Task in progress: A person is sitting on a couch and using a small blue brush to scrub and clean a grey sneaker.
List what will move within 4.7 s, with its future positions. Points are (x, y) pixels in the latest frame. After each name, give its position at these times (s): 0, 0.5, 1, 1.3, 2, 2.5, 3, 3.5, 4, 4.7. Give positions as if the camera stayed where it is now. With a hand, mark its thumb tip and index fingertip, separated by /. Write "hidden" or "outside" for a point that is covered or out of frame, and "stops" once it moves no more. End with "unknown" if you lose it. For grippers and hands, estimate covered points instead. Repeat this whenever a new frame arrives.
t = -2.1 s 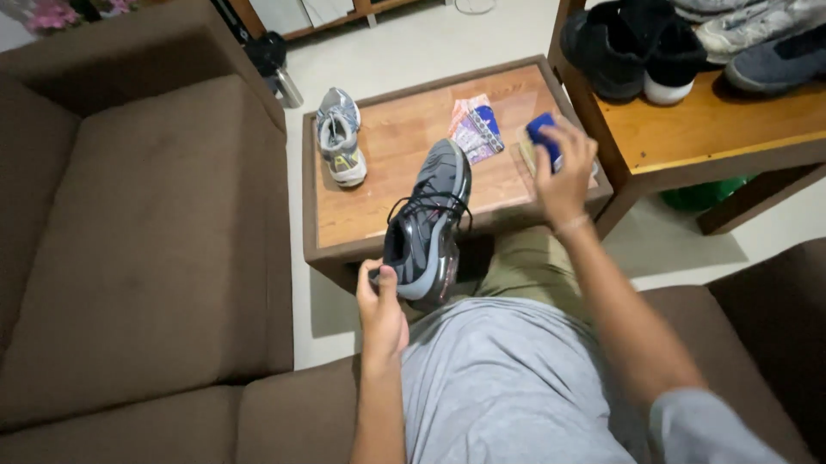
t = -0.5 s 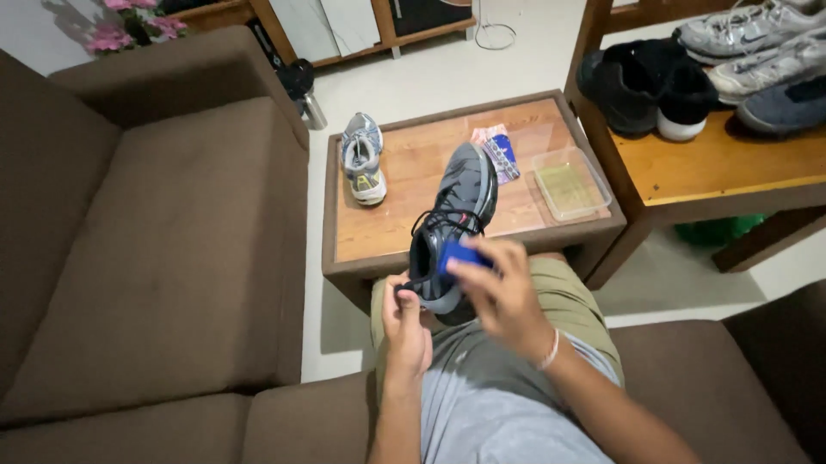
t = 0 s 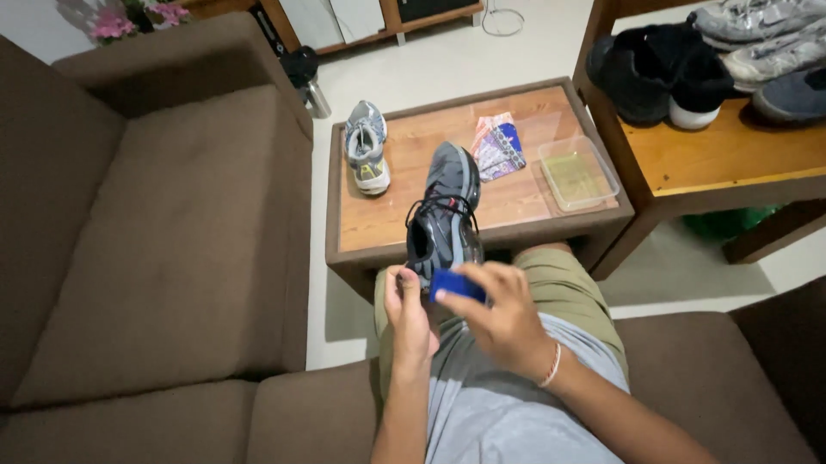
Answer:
dark grey sneaker with black laces: (445, 222) (441, 230) (438, 225) (434, 219) (440, 215) (443, 219) (433, 220) (456, 210) (436, 224) (407, 217)
small blue brush: (457, 287) (480, 254) (464, 224) (460, 205) (485, 204) (484, 207) (468, 216) (449, 231) (467, 219) (581, 161)
left hand: (403, 271)/(414, 280) (420, 245)/(433, 241) (427, 236)/(431, 229) (445, 222)/(448, 221) (387, 226)/(405, 228) (409, 227)/(413, 244) (397, 226)/(402, 243) (387, 241)/(407, 232) (384, 248)/(406, 239) (346, 244)/(368, 231)
right hand: (461, 302)/(442, 295) (475, 269)/(464, 256) (459, 241)/(456, 225) (453, 221)/(456, 201) (474, 219)/(494, 189) (472, 223)/(483, 193) (465, 227)/(469, 197) (444, 242)/(439, 225) (458, 237)/(449, 217) (568, 178)/(576, 154)

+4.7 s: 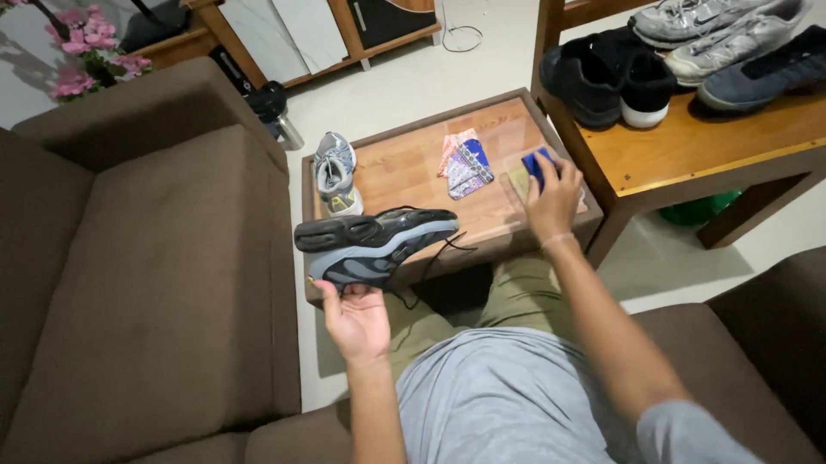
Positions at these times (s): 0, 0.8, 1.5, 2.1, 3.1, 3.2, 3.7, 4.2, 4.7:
dark grey sneaker with black laces: (372, 244) (432, 229) (397, 245) (409, 247) (398, 248) (402, 244) (406, 248) (409, 239) (422, 267)
small blue brush: (538, 165) (391, 264) (484, 221) (474, 227) (447, 249) (446, 240) (440, 228) (535, 158) (452, 220)
left hand: (312, 280)/(334, 264) (370, 269)/(391, 255) (342, 280)/(354, 260) (345, 283)/(357, 273) (383, 268)/(382, 251) (400, 266)/(400, 253) (428, 269)/(422, 259) (402, 255)/(399, 238) (382, 248)/(397, 247)
right hand: (529, 182)/(533, 159) (396, 285)/(383, 261) (472, 236)/(475, 206) (470, 244)/(472, 219) (441, 265)/(441, 243) (438, 263)/(438, 243) (435, 250)/(429, 232) (529, 173)/(531, 153) (456, 232)/(449, 211)

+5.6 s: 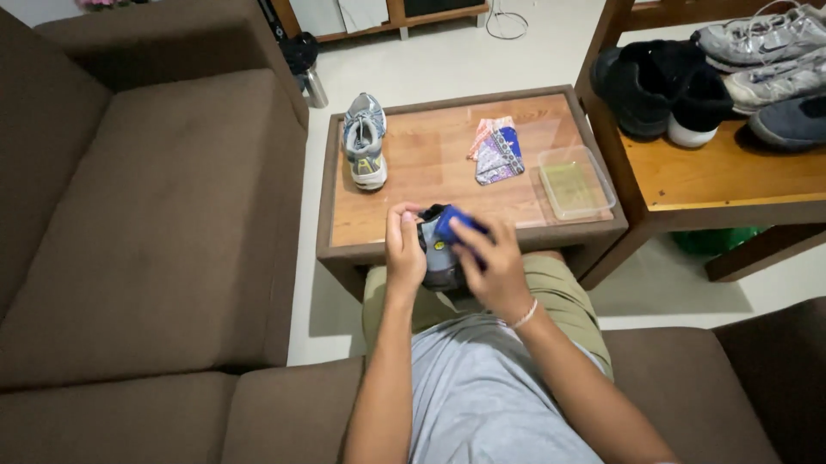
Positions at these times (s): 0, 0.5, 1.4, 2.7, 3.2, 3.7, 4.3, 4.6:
dark grey sneaker with black laces: (438, 251) (444, 238) (438, 237) (458, 224) (464, 225) (456, 242) (448, 257) (444, 265)
small blue brush: (458, 228) (494, 222) (514, 206) (510, 210) (463, 250) (479, 255) (527, 249) (549, 197)
left hand: (404, 214)/(417, 209) (409, 209)/(409, 204) (441, 237)/(400, 222) (440, 235)/(417, 210) (430, 252)/(410, 222) (426, 269)/(406, 239) (410, 268)/(397, 242) (402, 268)/(391, 245)
right hand: (457, 249)/(449, 225) (485, 231)/(487, 208) (505, 210)/(510, 191) (499, 228)/(500, 199) (465, 264)/(463, 239) (480, 266)/(476, 243) (520, 262)/(518, 239) (541, 212)/(544, 188)

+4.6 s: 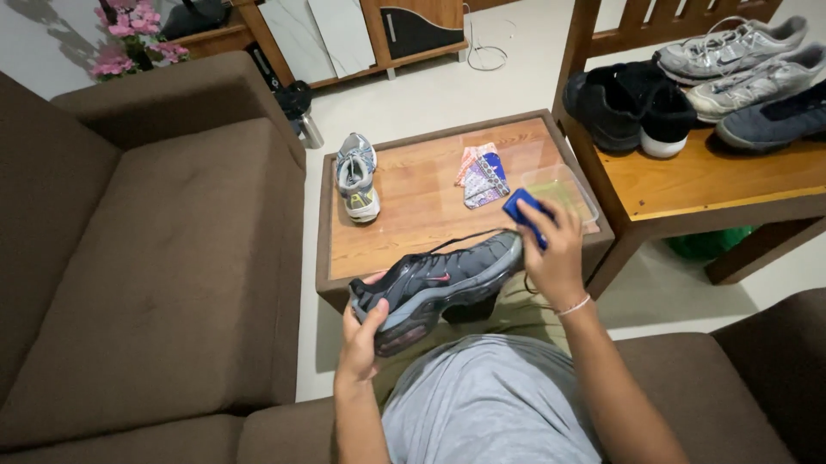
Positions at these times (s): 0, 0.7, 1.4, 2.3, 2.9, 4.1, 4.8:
dark grey sneaker with black laces: (434, 286) (442, 264) (438, 262) (445, 259) (439, 269) (440, 267) (431, 262)
small blue brush: (527, 213) (469, 251) (466, 266) (448, 293) (524, 226) (479, 268) (473, 259)
left hand: (392, 292)/(382, 272) (408, 288)/(399, 263) (398, 293)/(389, 266) (399, 299)/(392, 271) (399, 310)/(386, 278) (396, 305)/(387, 275) (396, 296)/(379, 275)
right hand: (521, 227)/(520, 205) (464, 280)/(455, 257) (469, 283)/(465, 260) (456, 304)/(454, 283) (509, 242)/(517, 225) (480, 288)/(479, 275) (470, 272)/(472, 254)

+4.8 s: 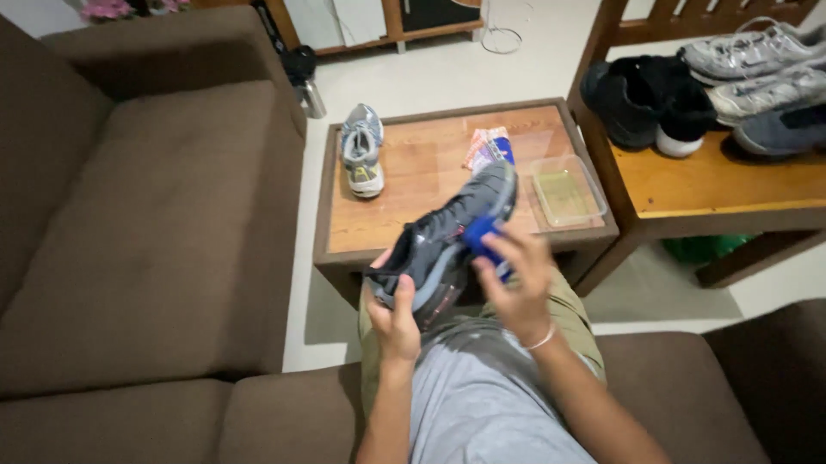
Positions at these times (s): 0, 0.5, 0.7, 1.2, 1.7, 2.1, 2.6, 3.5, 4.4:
dark grey sneaker with black laces: (441, 242) (404, 229) (413, 230) (414, 226) (471, 238) (459, 250) (453, 247) (443, 252) (444, 237)
small blue brush: (487, 242) (563, 165) (557, 173) (564, 168) (463, 301) (522, 233) (515, 241) (499, 215) (463, 281)
left hand: (403, 274)/(387, 251) (373, 260)/(361, 246) (382, 260)/(368, 246) (373, 258)/(369, 243) (422, 290)/(407, 255) (423, 303)/(399, 258) (421, 305)/(393, 260) (404, 303)/(384, 261) (383, 286)/(380, 252)
right hand: (482, 256)/(487, 236) (556, 177)/(570, 158) (555, 185)/(562, 169) (551, 181)/(569, 160) (470, 309)/(468, 287) (519, 246)/(531, 217) (511, 254)/(518, 223) (497, 234)/(500, 201) (462, 293)/(456, 271)

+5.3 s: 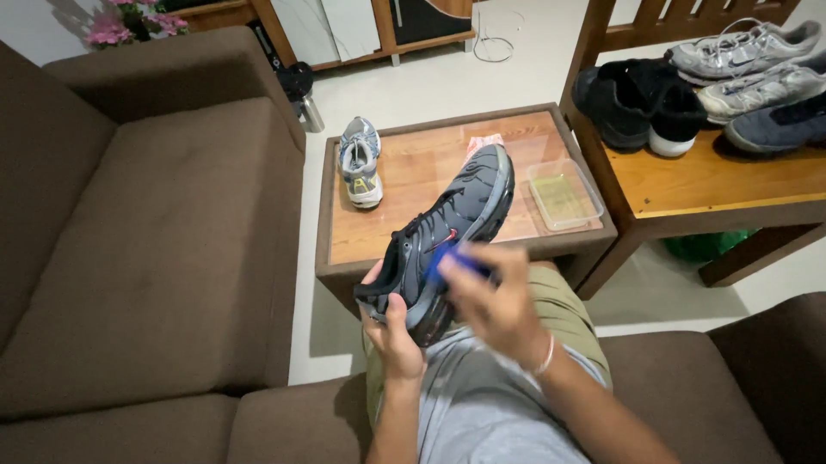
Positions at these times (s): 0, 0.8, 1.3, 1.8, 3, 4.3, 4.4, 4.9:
dark grey sneaker with black laces: (436, 240) (449, 241) (451, 244) (446, 248) (451, 254) (438, 257) (442, 260) (443, 245)
small blue brush: (456, 264) (471, 270) (524, 230) (527, 196) (515, 196) (497, 242) (500, 246) (450, 291)
left hand: (394, 296)/(381, 266) (406, 302)/(392, 267) (417, 316)/(390, 272) (419, 331)/(389, 281) (441, 330)/(401, 285) (399, 309)/(386, 275) (402, 309)/(387, 275) (398, 298)/(381, 262)
right hand: (453, 284)/(447, 265) (472, 281)/(469, 260) (515, 246)/(523, 221) (516, 217)/(526, 191) (505, 218)/(499, 190) (481, 264)/(489, 245) (484, 263)/(496, 243) (448, 308)/(447, 290)

